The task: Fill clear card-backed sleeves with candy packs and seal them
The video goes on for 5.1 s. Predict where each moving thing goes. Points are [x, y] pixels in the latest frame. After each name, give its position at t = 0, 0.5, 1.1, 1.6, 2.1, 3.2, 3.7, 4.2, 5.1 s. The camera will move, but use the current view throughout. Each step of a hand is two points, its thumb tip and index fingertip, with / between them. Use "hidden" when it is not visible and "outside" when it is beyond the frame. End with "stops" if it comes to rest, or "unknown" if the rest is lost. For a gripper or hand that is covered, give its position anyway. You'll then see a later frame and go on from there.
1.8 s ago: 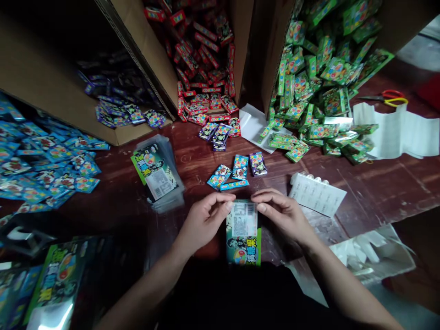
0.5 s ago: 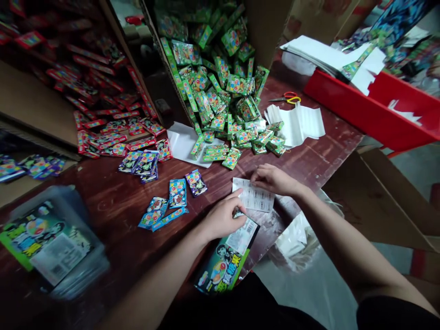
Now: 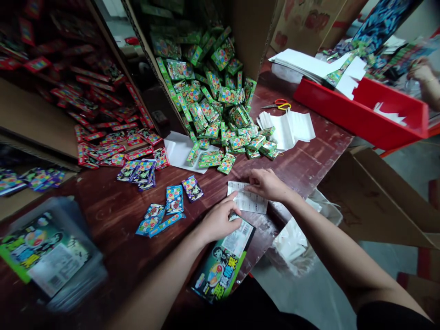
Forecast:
clear candy sleeve with green card: [223, 259] [223, 267] [208, 277] [178, 266] [191, 232] [192, 296] [194, 297] [191, 299] [192, 306]
left hand: [239, 220]/[240, 218] [236, 225]/[237, 222] [216, 239]/[216, 232] [166, 234]/[154, 226] [172, 284]/[162, 252] [177, 261]/[176, 251] [183, 253]/[185, 253] [185, 262]/[186, 256] [186, 278]/[183, 253]
right hand: [245, 188]/[247, 184] [261, 206]/[254, 191] [226, 236]/[219, 202] [225, 234]/[238, 193] [220, 216]/[243, 184] [208, 256]/[220, 208] [202, 246]/[216, 197] [207, 258]/[209, 209] [196, 260]/[193, 251]

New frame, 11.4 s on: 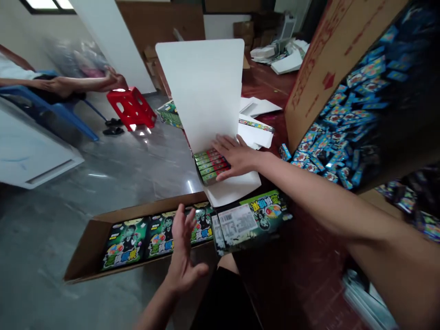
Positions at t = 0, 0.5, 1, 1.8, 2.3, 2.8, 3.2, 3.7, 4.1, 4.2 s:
stack of filled candy sleeves: [214, 165] [226, 170] [226, 170] [226, 170] [226, 170] [223, 158] [221, 154] [224, 155] [222, 155] [220, 154]
stack of filled candy sleeves: [250, 221] [257, 242] [265, 252] [279, 242] [272, 243] [263, 233] [222, 180] stops
left hand: [205, 266]/[181, 212] [239, 262]/[223, 231] [243, 260]/[223, 235] [263, 275]/[247, 211] [234, 195]/[238, 180] [223, 168]/[231, 159] [218, 167]/[224, 159] [214, 163]/[223, 160] [212, 163]/[221, 154] [217, 181]/[225, 162]
right hand: [218, 181]/[212, 142] [252, 241]/[230, 208] [264, 285]/[244, 210] [300, 260]/[297, 214] [286, 262]/[273, 218] [285, 251]/[270, 203] [243, 193]/[235, 164] [244, 193]/[228, 163] [244, 191]/[225, 172] [245, 190]/[225, 179]

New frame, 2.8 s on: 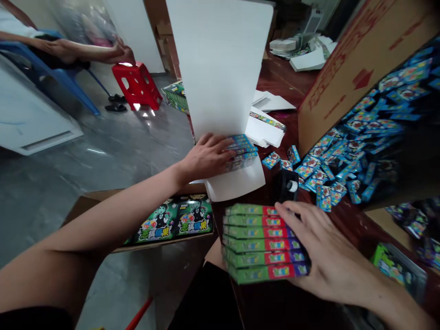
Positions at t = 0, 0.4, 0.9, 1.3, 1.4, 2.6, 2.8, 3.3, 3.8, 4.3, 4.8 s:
stack of filled candy sleeves: [265, 243] [229, 178] [229, 177] [230, 179] [230, 178] [232, 172] [235, 171] [232, 177] [232, 169] [229, 231] [229, 231]
clear candy sleeve with green card: hidden hidden hidden hidden hidden [272, 163] [282, 149] [295, 160] [277, 126] [283, 127] [256, 110]
green display box with white-lined lid: [228, 158] [228, 158] [228, 158] [228, 158] [228, 158] [228, 158] [228, 158] [228, 158] [228, 158] [228, 162] [229, 172]
left hand: [227, 163]/[237, 155] [221, 161]/[229, 154] [218, 156]/[227, 155] [217, 156]/[227, 148] [220, 177]/[231, 158] [216, 197]/[220, 187] [211, 196]/[212, 187] [212, 198]/[209, 197] [243, 185]/[262, 170] [238, 160]/[237, 148] [243, 153]/[234, 151]
right hand: [285, 264]/[277, 210] [245, 194]/[243, 161] [246, 194]/[233, 159] [246, 192]/[228, 168] [248, 191]/[228, 175] [288, 173]/[278, 153] [294, 170]/[294, 155] [316, 179]/[312, 164] [295, 143]/[291, 125] [299, 149]/[299, 133] [272, 129]/[273, 109]

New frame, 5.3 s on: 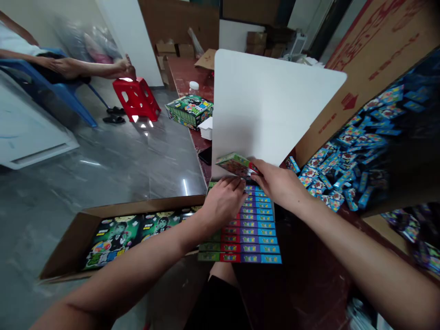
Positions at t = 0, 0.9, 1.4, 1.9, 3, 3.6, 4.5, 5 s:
clear candy sleeve with green card: [237, 166] [234, 181] hidden hidden hidden hidden hidden hidden
green display box with white-lined lid: [242, 213] [239, 216] [241, 212] [248, 228] [249, 210] [255, 201] [249, 198] [246, 196]
left hand: [250, 193]/[247, 184] [212, 173]/[218, 170] [224, 176]/[221, 171] [228, 158]/[234, 178] [247, 250]/[254, 222] [269, 150]/[250, 153] [266, 139]/[253, 150] [263, 138]/[250, 148]
right hand: [256, 174]/[249, 162] [234, 179]/[226, 176] [243, 200]/[248, 181] [336, 226]/[313, 194] [276, 246]/[268, 229] [276, 247]/[267, 229] [252, 224]/[256, 202] [248, 227]/[252, 203]

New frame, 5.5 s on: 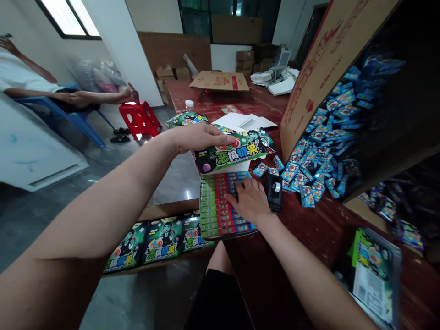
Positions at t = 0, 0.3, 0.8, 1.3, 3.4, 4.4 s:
green display box with white-lined lid: [229, 190] [231, 191] [235, 203] [234, 203] [235, 199] [235, 198]
left hand: [234, 143]/[228, 149] [236, 143]/[229, 151] [236, 230]/[240, 205] [229, 235]/[242, 213] [249, 245]/[250, 210] [251, 226]/[252, 208]
right hand: [225, 194]/[236, 182] [227, 190]/[233, 182] [266, 245]/[269, 209] [262, 229]/[256, 214] unknown

